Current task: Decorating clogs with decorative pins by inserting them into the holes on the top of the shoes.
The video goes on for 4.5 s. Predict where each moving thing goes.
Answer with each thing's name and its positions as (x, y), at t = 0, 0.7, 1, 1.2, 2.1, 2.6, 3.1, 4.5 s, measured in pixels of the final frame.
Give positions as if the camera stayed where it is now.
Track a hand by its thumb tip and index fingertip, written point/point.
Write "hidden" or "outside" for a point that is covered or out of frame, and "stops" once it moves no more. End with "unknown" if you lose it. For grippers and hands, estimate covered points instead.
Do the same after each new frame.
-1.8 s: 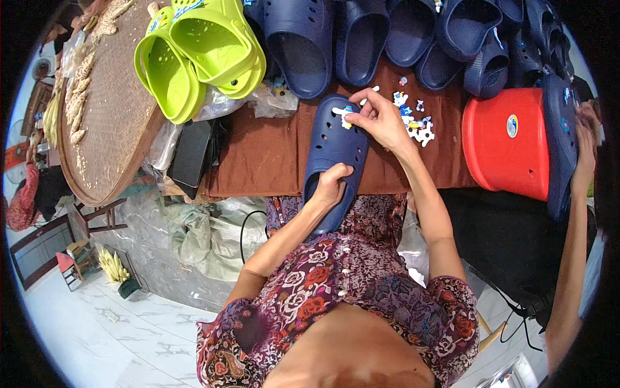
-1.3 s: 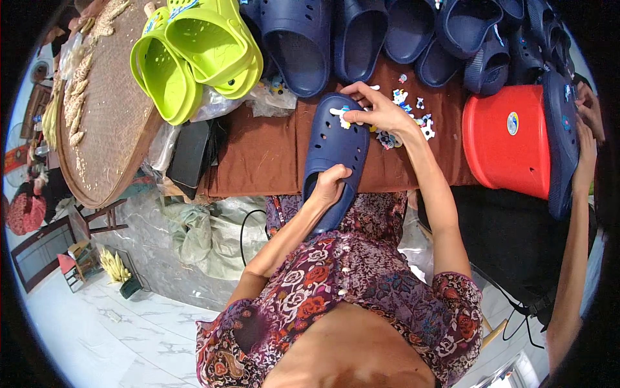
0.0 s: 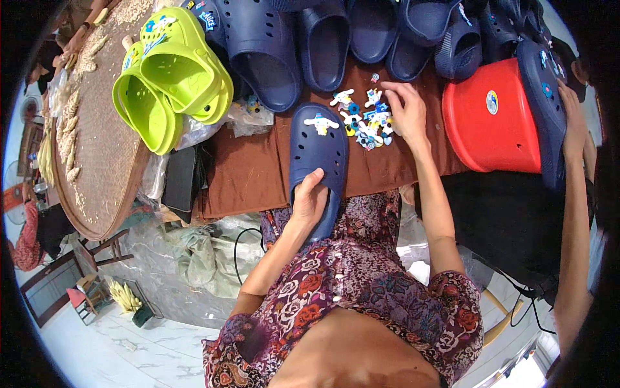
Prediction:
pink and blue candy pin: (375, 78) (378, 83) (345, 135) (338, 135) stops
left hand: (318, 171)/(321, 152) (323, 171)/(327, 161) (322, 173)/(326, 169) (323, 173)/(327, 167) (325, 176)/(331, 171) (326, 178)/(327, 181) (326, 180)/(333, 171) (330, 168)/(330, 157)
right hand: (387, 92)/(383, 84) (377, 89)/(379, 80) (349, 141)/(346, 127) (341, 144)/(339, 129) (337, 135)/(339, 130) (337, 135)/(339, 128) (338, 133)/(343, 116) (349, 151)/(347, 148)

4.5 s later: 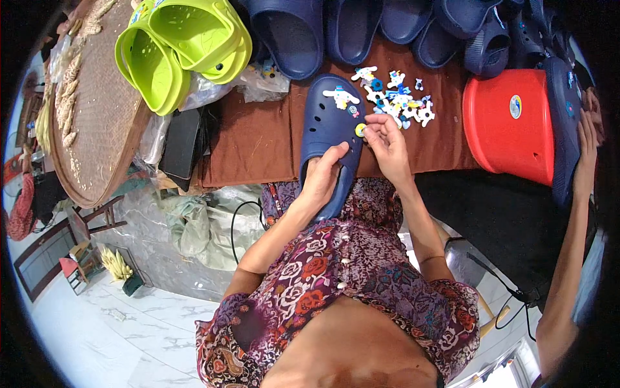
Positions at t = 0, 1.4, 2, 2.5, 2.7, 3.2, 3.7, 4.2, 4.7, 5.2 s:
light blue figure pin: hidden hidden hidden hidden hidden (387, 139) (386, 138) (384, 137) (376, 139) (352, 137)
left hand: (343, 145)/(343, 133) (335, 145)/(342, 137) (336, 147)/(342, 136) (329, 150)/(335, 139) (337, 153)/(338, 140) (342, 154)/(341, 142) (340, 156)/(342, 152) (339, 151)/(340, 145) (341, 154)/(341, 143) (342, 155)/(342, 144)
right hand: (365, 130)/(363, 126) (355, 133)/(362, 129) (355, 137)/(359, 128) (396, 136)/(399, 128) (404, 131)/(408, 123) (386, 145)/(390, 133) (357, 134)/(358, 123) (389, 135)/(388, 129) (374, 145)/(378, 135) (356, 144)/(354, 132)

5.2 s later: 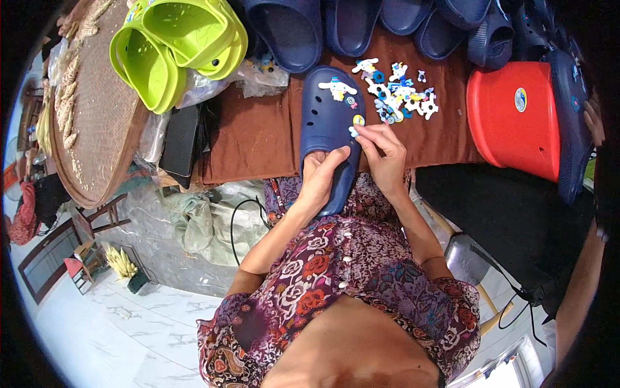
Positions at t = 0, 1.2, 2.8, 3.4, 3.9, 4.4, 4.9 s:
light blue figure pin: (354, 131) (348, 138) (353, 141) stops
left hand: (344, 150)/(343, 138) (339, 160)/(341, 145) (345, 160)/(346, 150) (346, 162)/(348, 161) (345, 161)/(346, 154) (319, 152)/(331, 143) (315, 127)/(329, 113)
right hand: (358, 138)/(356, 125) (349, 138)/(360, 116) (359, 148)/(356, 147) (354, 146)/(356, 145) (355, 154)/(354, 145) (395, 122)/(402, 115) (393, 124)/(394, 117)

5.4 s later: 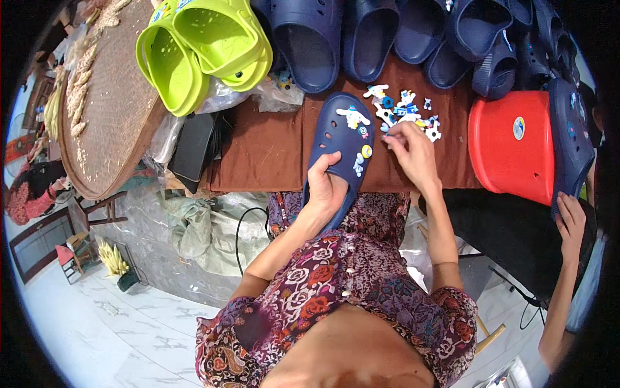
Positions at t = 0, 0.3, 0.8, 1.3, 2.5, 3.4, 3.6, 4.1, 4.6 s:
navy clog: (341, 156) (339, 155) (342, 155) (333, 160) stops
white long-eared dog pin: (353, 116) (356, 113) (368, 119) (350, 124) (357, 126) (358, 121) (359, 122) (364, 124) (356, 129)
pink and blue candy pin: (363, 131) hidden hidden hidden (362, 144) hidden hidden hidden (363, 144)
round yellow pin: (366, 151) (369, 154) (374, 158) (363, 162) (361, 164) hidden hidden hidden hidden
light blue figure pin: (358, 165) (363, 169) (367, 172) (355, 175) (349, 175) (353, 176) (351, 179) (353, 183) hidden
pink and blue candy pin: (385, 139) (340, 134) (348, 129) (348, 133) (344, 128) (336, 131) (339, 131) stops
blue flower pin: hidden hidden hidden hidden (412, 138) (339, 146) (330, 146) (336, 144) hidden
left hand: (337, 152)/(341, 131) (346, 158)/(349, 134) (351, 166)/(351, 144) (335, 171)/(337, 145) (314, 150)/(332, 138) (321, 150)/(336, 139) (324, 150)/(336, 139) (327, 153)/(333, 143) (321, 155)/(325, 146)
right hand: (388, 139)/(393, 135) (350, 134)/(353, 130) (352, 129)/(364, 103) (332, 134)/(346, 94) (419, 146)/(422, 141) (345, 143)/(347, 135) (336, 140)/(339, 132) (342, 144)/(344, 137) (336, 164)/(333, 145)

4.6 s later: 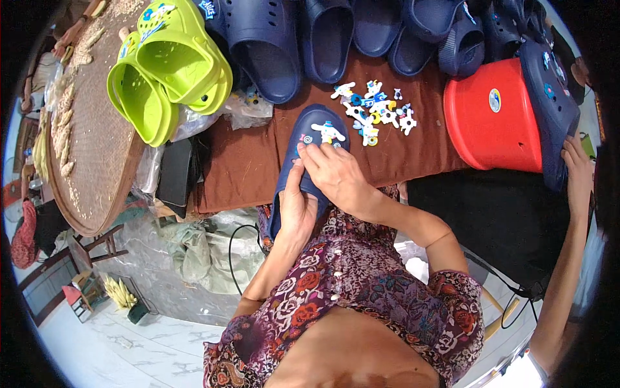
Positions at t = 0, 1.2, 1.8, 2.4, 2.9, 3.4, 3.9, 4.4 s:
white long-eared dog pin: (327, 132) (326, 129) (326, 129) (326, 129) (335, 126) (340, 129) stops
pink and blue candy pin: (306, 139) (304, 133) (303, 132) (304, 133) (319, 133) (324, 134) (324, 131) (317, 132)
blue flower pin: hidden (299, 144) (298, 144) (298, 144) (312, 143) (315, 143) (315, 139) hidden
round yellow pin: (371, 141) hidden hidden (372, 142) (319, 161) (307, 160) (305, 153) (304, 154)
left hand: (297, 163)/(300, 154) (274, 165)/(296, 157) (277, 166)/(294, 157) (277, 167)/(294, 157) (292, 164)/(307, 151) (305, 165)/(313, 156) (304, 161)/(311, 153) (299, 151)/(307, 146)
right hand: (312, 170)/(305, 152) (376, 134)/(382, 127) (372, 135)/(369, 126) (374, 145)/(378, 136) (325, 159)/(323, 150) (315, 160)/(312, 149) (316, 160)/(309, 145) (321, 161)/(307, 144)

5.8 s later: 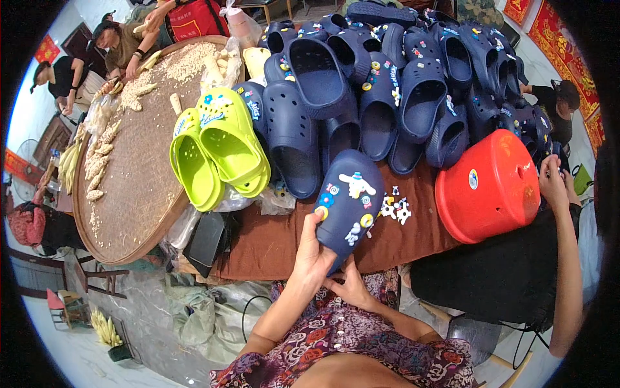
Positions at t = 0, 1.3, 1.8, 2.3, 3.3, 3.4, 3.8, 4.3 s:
navy clog: (347, 206) (396, 56) (391, 77) stops
navy clog: (422, 97) (422, 97) (422, 97) (422, 97) (345, 238) (340, 242) (321, 245) (320, 241)
white long-eared dog pin: (356, 184) hidden (396, 35) hidden hidden hidden hidden hidden
left hand: (321, 208)/(333, 203) (337, 247)/(340, 238) (331, 248)/(334, 240) (325, 249)/(328, 242) (317, 248)/(319, 238) (312, 251)/(313, 240) (300, 258)/(297, 245) (318, 279)/(322, 272)
right hand: (321, 279)/(338, 249) (409, 67)/(395, 75) (411, 127)/(428, 121) (418, 127)/(420, 128) (348, 298)/(355, 278) (342, 301)/(349, 280) (324, 303)/(330, 286) (387, 237)/(387, 232)

